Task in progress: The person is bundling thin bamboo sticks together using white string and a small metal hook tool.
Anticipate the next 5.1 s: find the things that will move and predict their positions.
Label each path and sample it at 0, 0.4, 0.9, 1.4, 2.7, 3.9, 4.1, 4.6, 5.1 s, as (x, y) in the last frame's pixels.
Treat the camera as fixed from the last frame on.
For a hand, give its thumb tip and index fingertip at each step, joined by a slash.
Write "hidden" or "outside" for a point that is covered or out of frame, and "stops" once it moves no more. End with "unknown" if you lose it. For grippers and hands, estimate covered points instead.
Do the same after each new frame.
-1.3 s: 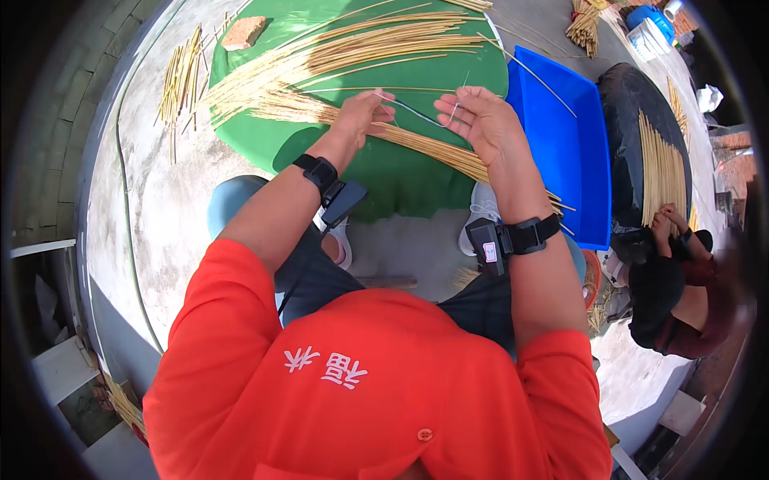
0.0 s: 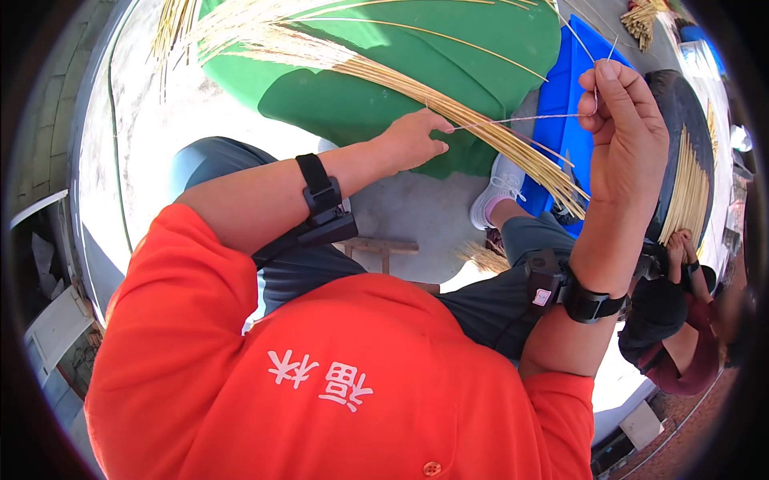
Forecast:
bundle of thin bamboo sticks: (442, 104) (427, 97) (429, 94) (431, 94) (445, 95) (467, 11) (480, 8) outside outside
white string: (529, 118) (519, 96) (530, 97) (533, 105) (556, 103) (566, 126) (505, 124) (477, 95) (470, 100)
small metal hook tool: (612, 50) (646, 52) (680, 66) (681, 74) (696, 87) hidden (635, 40) (548, 28) (514, 44)
left hand: (443, 145)/(449, 127) (421, 102)/(429, 76) (408, 103)/(423, 82) (404, 105)/(424, 82) (422, 94)/(432, 78) (469, 34)/(456, 19) (479, 32)/(467, 14) (506, 31)/(504, 6) (507, 37)/outside
right hand: (604, 66)/(596, 64) (640, 69)/(629, 61) (666, 89)/(653, 70) (668, 100)/(654, 81) (687, 107)/(671, 87) unknown

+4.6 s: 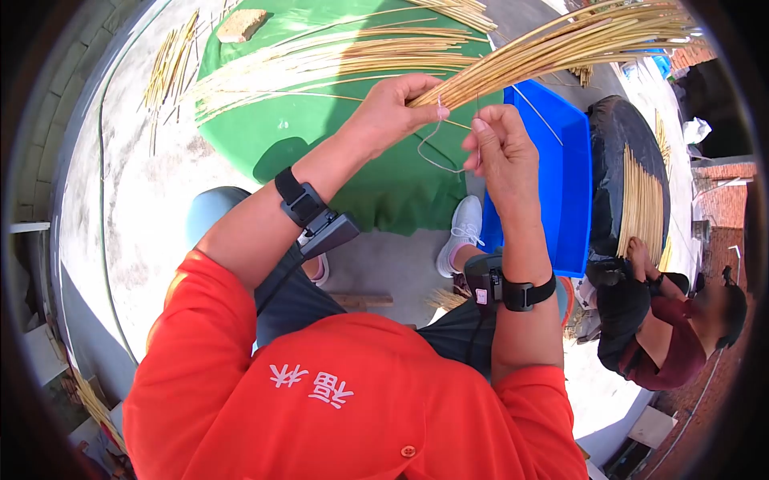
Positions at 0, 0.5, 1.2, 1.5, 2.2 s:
small metal hook tool: (477, 106) (454, 121) stops
left hand: (449, 112)/(448, 90) (449, 117)/(452, 87) (443, 103)/(450, 86) stops
right hand: (476, 120)/(475, 118) (461, 129)/(463, 123) (472, 126)/(473, 123) (468, 131)/(470, 126) (468, 137)/(471, 135)

